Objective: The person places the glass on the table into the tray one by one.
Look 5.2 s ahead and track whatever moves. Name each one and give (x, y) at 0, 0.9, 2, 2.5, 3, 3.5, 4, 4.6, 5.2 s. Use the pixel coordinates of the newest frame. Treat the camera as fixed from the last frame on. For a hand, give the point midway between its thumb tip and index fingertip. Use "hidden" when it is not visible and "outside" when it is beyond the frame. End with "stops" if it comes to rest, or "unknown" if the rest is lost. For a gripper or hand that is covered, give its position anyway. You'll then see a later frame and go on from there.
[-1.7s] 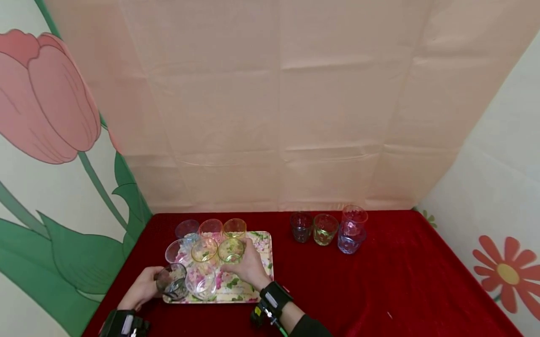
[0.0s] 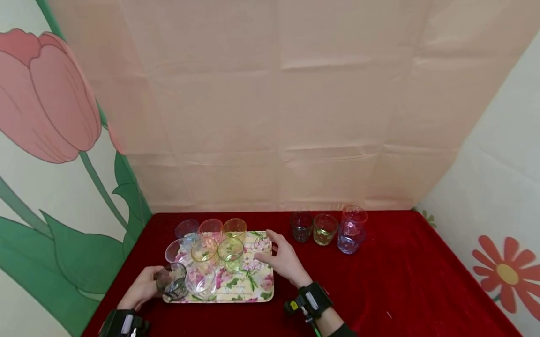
blue glass: (351, 238) (351, 238) (350, 237) (351, 238) (353, 240) (350, 232) (334, 233) (303, 237) (272, 251)
right hand: (275, 242) (318, 223) (364, 229) (365, 234) (366, 229) (359, 221) (341, 223) (308, 230) (278, 244)

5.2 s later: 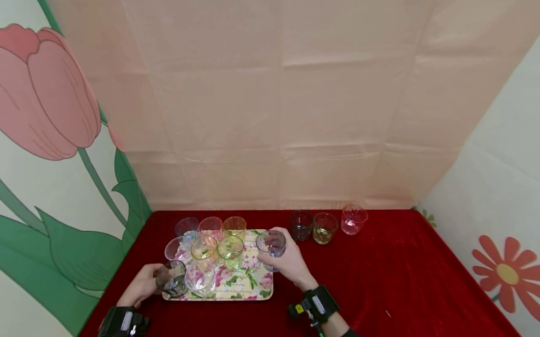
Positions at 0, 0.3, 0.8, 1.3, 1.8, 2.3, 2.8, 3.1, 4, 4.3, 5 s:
blue glass: (272, 249) (262, 252) (248, 264) (241, 272) (236, 276) (230, 278) stops
right hand: (278, 242) (268, 246) (257, 262) (252, 270) (248, 276) (246, 278) (250, 280) (259, 274) (319, 219) (331, 219) (340, 221)

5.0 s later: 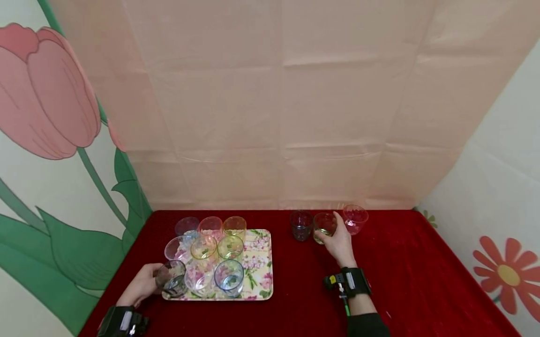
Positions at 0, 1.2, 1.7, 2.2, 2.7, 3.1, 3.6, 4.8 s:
green glass: (325, 227) (329, 230) (326, 228) (313, 224) (291, 220) (276, 220) (265, 222) (259, 227)
right hand: (340, 221) (340, 220) (335, 216) (318, 214) (297, 211) (282, 213) (271, 216) (269, 221)

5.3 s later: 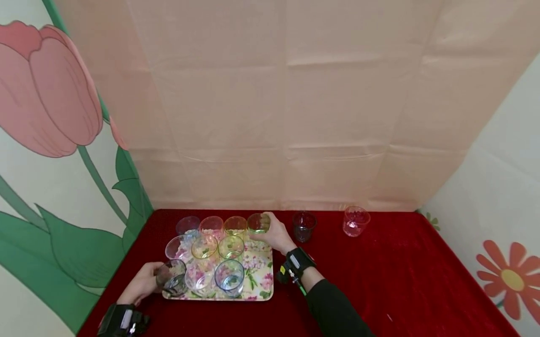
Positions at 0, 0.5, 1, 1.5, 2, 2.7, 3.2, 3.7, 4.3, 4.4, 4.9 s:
dark gray glass: (304, 227) (304, 227) (304, 227) (304, 227) (304, 227) (304, 227) (304, 226) (304, 227) (302, 228) (300, 229) (290, 233)
right hand: (269, 224) (270, 229) (273, 228) (277, 224) (297, 213) (326, 217) (319, 219) (316, 221) (311, 220) (309, 220) (297, 227)

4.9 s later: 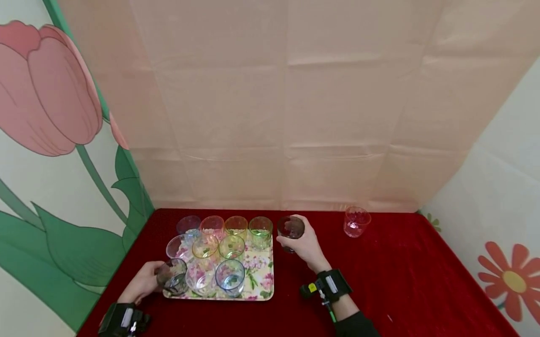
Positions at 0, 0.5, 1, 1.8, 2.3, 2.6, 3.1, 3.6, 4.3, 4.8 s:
dark gray glass: (291, 233) (277, 239) (271, 244) (262, 252) stops
right hand: (298, 227) (283, 235) (279, 241) (274, 249) (273, 250) (273, 250) (278, 252) (308, 234) (373, 208) (371, 216)

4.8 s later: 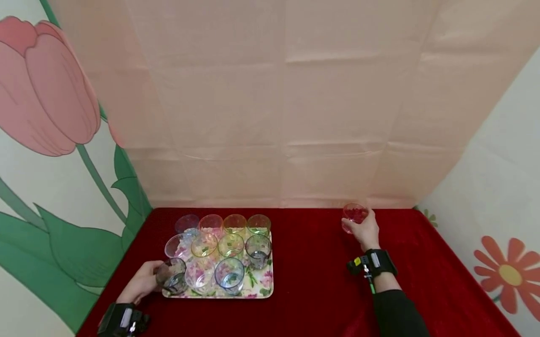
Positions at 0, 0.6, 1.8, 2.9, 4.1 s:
pink glass: (354, 218) (355, 219) (335, 228) (297, 241) hidden
right hand: (369, 213) (370, 213) (344, 219) (304, 236) unknown

